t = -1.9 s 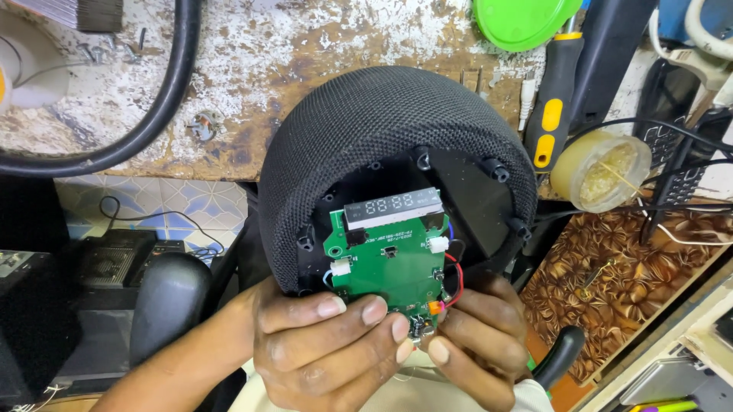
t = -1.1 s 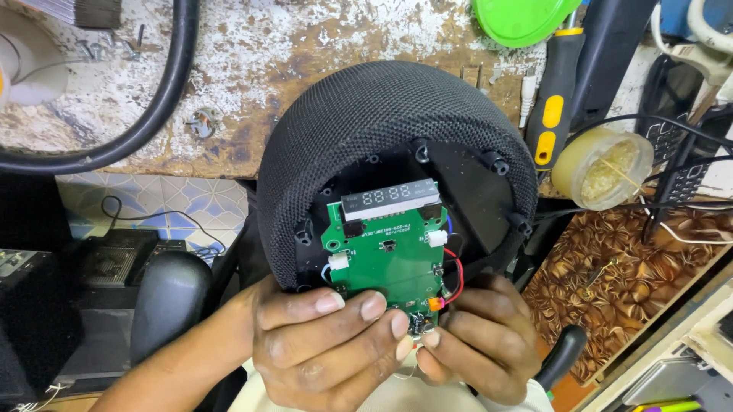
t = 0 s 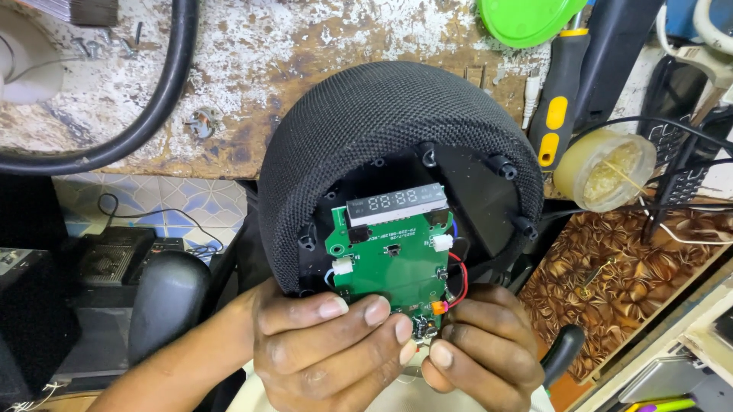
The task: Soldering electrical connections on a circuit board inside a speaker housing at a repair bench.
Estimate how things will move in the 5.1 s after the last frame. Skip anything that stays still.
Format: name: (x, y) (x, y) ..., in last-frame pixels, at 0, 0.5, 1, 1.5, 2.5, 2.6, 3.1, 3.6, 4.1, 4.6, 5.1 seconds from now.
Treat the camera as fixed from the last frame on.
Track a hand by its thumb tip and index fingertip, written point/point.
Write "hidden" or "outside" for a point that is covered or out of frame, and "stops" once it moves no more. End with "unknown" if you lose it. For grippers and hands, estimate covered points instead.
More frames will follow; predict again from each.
thin bare wire strand: (417, 373) (416, 374) (417, 374) (425, 358) hidden hidden hidden (436, 352) (429, 351) stops
left hand: (399, 331)/(408, 344) (399, 338)/(406, 345) (403, 338)/(407, 347) (400, 338)/(407, 346) (399, 343)/(409, 351) (396, 344)/(408, 351) (398, 338)/(407, 350) (392, 333)/(406, 344) (389, 322)/(400, 338) (385, 329)/(399, 338) (380, 336)/(399, 334)
right hand: (431, 366)/(445, 347) (431, 373)/(441, 350) (435, 382)/(439, 354) (447, 383)/(443, 375) (424, 358)/(420, 367) (430, 357)/(418, 367) (432, 348)/(436, 373) (432, 337)/(443, 364) (430, 348)/(439, 358) stops

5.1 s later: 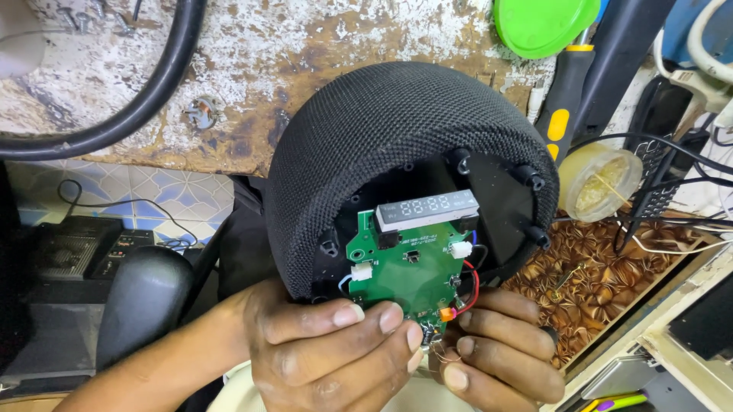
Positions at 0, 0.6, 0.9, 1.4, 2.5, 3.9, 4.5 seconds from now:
green circuit board with digit display: (409, 271) (409, 272) (409, 272) (409, 272) (407, 272) (412, 255) (414, 249)
left hand: (401, 345)/(416, 343) (393, 349)/(415, 339) (395, 354)/(417, 340) (395, 352)/(416, 341) (404, 344)/(415, 344) (415, 347)/(422, 347) (415, 372)/(443, 359)
right hand: (446, 352)/(455, 361) (445, 365)/(451, 363) (442, 368)/(450, 365) (441, 376)/(461, 373) (427, 345)/(453, 361) (440, 338)/(461, 347) (461, 344)/(466, 356)

